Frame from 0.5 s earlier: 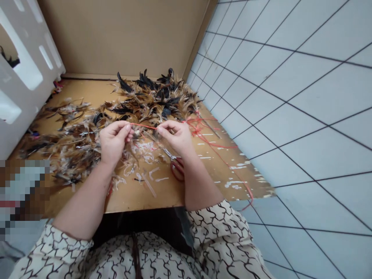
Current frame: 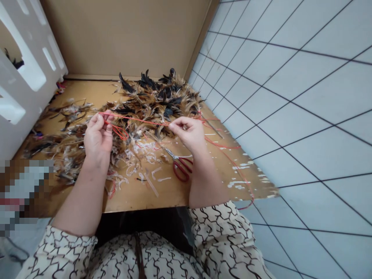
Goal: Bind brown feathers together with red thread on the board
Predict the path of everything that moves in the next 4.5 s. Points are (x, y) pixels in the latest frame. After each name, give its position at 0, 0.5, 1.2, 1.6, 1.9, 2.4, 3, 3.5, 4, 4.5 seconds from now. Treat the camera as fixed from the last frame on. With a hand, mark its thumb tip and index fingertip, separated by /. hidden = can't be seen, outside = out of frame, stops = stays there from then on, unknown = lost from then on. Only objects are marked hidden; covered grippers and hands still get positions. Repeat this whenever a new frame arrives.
red thread: (121, 126) (125, 130) (138, 134) (140, 133) (144, 140) (151, 139) (145, 133) (136, 137) (135, 135) (137, 130)
left hand: (102, 113)/(102, 116) (105, 113)/(103, 116) (126, 121)/(120, 122) (126, 123)/(125, 121) (138, 130)/(138, 118) (152, 140)/(158, 134) (143, 129)/(145, 132) (131, 118)/(130, 124) (128, 117)/(126, 124) (122, 122)/(120, 123)
right hand: (167, 125)/(169, 130) (154, 138)/(151, 137) (144, 135)/(146, 146) (153, 128)/(154, 138) (148, 135)/(155, 144) (149, 135)/(153, 145) (145, 133)/(146, 144) (133, 144)/(132, 130) (138, 141)/(137, 145) (151, 131)/(151, 141)

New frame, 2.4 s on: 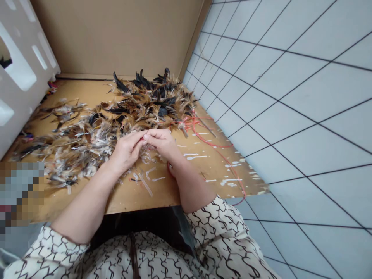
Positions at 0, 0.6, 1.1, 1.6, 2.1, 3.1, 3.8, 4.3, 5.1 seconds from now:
red-handled scissors: (170, 168) (170, 168) (170, 168) (170, 168) (170, 168) (170, 168) (170, 168) (170, 168) (181, 168)
red thread: (144, 138) (138, 133) (129, 136) (128, 134) (130, 129) (147, 142) (148, 137) (145, 136) (141, 136)
left hand: (145, 140)/(151, 133) (136, 128)/(138, 132) (124, 117)/(123, 123) (121, 117)/(119, 123) (115, 121)/(113, 123) (146, 142)/(149, 142) (143, 137)/(143, 142) (145, 136)/(143, 140) (140, 134)/(139, 140)
right hand: (142, 135)/(146, 144) (138, 133)/(140, 143) (126, 144)/(126, 130) (131, 141)/(130, 145) (144, 131)/(144, 140) (146, 140)/(148, 147) (184, 129)/(182, 121) (176, 139)/(173, 135) (184, 172)/(182, 173)

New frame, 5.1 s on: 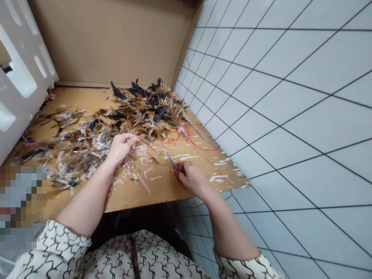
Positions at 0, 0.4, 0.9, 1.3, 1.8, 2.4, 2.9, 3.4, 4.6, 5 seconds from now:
red-handled scissors: (176, 166) (168, 171) (178, 173) (164, 159) (143, 146) (141, 144) (148, 138) (154, 137) (144, 123) (146, 128)
red thread: (140, 139) (139, 138) (140, 139) (138, 136) (136, 133) (136, 136) (136, 135) (132, 134) (135, 134) (135, 146)
left hand: (139, 137)/(138, 142) (138, 137)/(138, 141) (137, 138)/(138, 143) (135, 136)/(136, 141) (135, 134)/(135, 140) (136, 136)/(137, 141) (136, 133)/(137, 138) (135, 130)/(134, 135) (137, 128)/(135, 129) (143, 135)/(142, 134)
right hand: (178, 170)/(177, 172) (173, 175)/(169, 173) (179, 180)/(181, 178) (158, 164)/(163, 163) (140, 146)/(145, 156) (135, 143)/(142, 150) (144, 133)/(148, 146) (155, 144)/(158, 141) (135, 134)/(141, 128) (136, 135)/(141, 132)

